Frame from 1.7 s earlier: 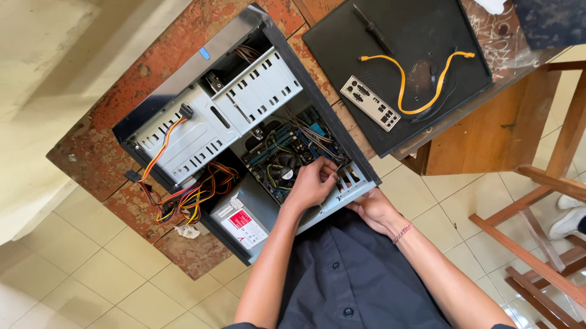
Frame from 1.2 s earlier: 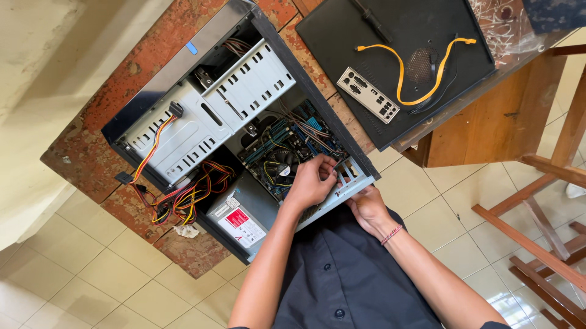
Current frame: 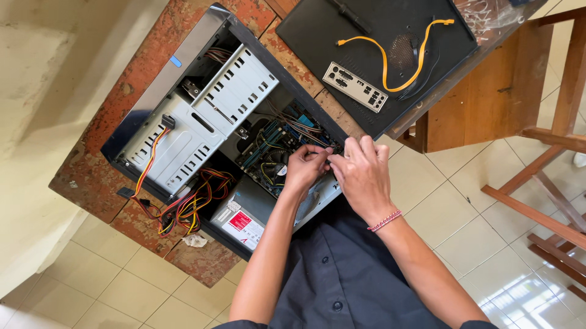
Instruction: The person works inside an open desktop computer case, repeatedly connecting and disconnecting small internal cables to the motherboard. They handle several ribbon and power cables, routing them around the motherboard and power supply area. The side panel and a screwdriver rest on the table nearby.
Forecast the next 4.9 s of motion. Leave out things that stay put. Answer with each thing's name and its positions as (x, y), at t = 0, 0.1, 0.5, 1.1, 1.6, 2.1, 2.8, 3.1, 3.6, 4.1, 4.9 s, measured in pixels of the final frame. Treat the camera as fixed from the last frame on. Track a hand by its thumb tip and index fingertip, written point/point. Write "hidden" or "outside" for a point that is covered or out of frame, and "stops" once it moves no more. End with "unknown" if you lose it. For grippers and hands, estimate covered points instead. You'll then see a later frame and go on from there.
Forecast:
left hand: (330, 151)/(325, 151) (330, 151)/(326, 152) (336, 171)/(337, 159) (329, 163)/(329, 160) (319, 169)/(318, 162) (317, 178)/(312, 172) (315, 153)/(314, 149) (319, 166)/(321, 158) (327, 170)/(330, 165) (326, 177)/(326, 175) (322, 177)/(322, 176)
right hand: (332, 163)/(332, 161) (333, 163)/(332, 163) (337, 163)/(339, 163) (392, 165)/(389, 161) (377, 164)/(371, 160) (374, 170)/(367, 166) (370, 168)/(362, 164) stops

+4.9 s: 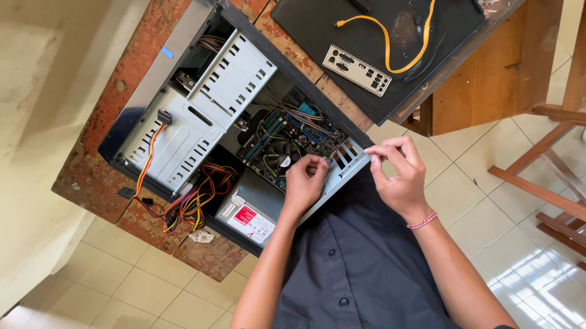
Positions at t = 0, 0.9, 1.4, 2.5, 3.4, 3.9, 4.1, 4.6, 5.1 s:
bundle of thin front-panel wires: (302, 116) (302, 116) (302, 116) (283, 110) (290, 106) (286, 105) (283, 100) (279, 93) (283, 112)
left hand: (326, 166)/(326, 165) (313, 133)/(316, 132) (313, 136)/(316, 133) (313, 172)/(317, 171) (288, 135)/(292, 123) (288, 138)/(289, 125) (287, 142)/(288, 124) (285, 145)/(285, 125) (277, 139)/(280, 126)
right hand: (376, 152)/(367, 151) (374, 151)/(367, 151) (373, 153)/(368, 153) (300, 133)/(289, 125) (307, 127)/(305, 127) (299, 111)/(296, 99) (292, 102)/(288, 87) (280, 103)/(281, 90) (280, 115)/(283, 114)

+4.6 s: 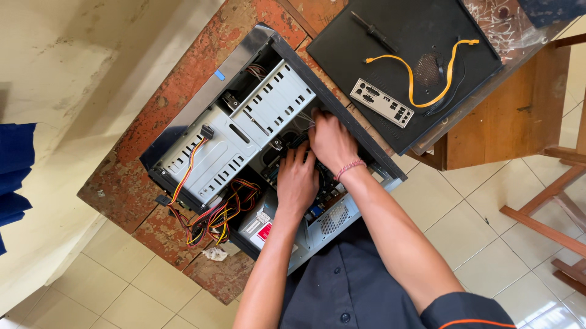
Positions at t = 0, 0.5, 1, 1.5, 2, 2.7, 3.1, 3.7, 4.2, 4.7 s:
bundle of thin front-panel wires: (307, 120) (311, 137) (309, 148) (308, 156) (306, 150) (298, 143) (300, 139) (303, 137) stops
left hand: (311, 168)/(312, 149) (305, 161)/(309, 149) (304, 145)/(308, 142) (309, 142)/(308, 140) (310, 146)/(308, 143) (303, 150)/(306, 153) (319, 139)/(308, 149) (319, 141)/(312, 149) stops
right hand: (309, 128)/(310, 117) (310, 139)/(312, 139) (314, 162)/(310, 148) (319, 172)/(316, 168) (321, 160)/(319, 157) (333, 155)/(326, 153) (325, 154)/(326, 151) (324, 165)/(321, 157) stops

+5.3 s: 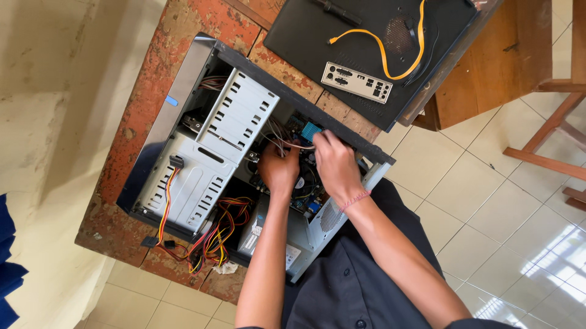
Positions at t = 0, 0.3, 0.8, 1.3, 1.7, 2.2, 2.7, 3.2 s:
bundle of thin front-panel wires: (277, 143) (274, 144) (264, 161) (265, 165) (251, 171) (246, 173) (248, 165) (250, 167)
thin front-panel connector cable: (302, 146) (299, 135) (296, 135) (294, 135) (294, 137) (295, 137) (295, 137) (290, 138)
left hand: (295, 142)/(292, 148) (290, 145)/(289, 149) (266, 162)/(272, 172) (272, 180)/(266, 173) (252, 184)/(249, 181) (245, 183)/(245, 179) (248, 177)/(247, 174) (244, 178)/(243, 174)
right hand: (319, 145)/(314, 142) (317, 135)/(315, 129) (313, 135)/(312, 131) (313, 138)/(311, 135) (310, 140)/(308, 134) (312, 141)/(311, 137) (312, 141)/(311, 138) (310, 132)/(305, 131)

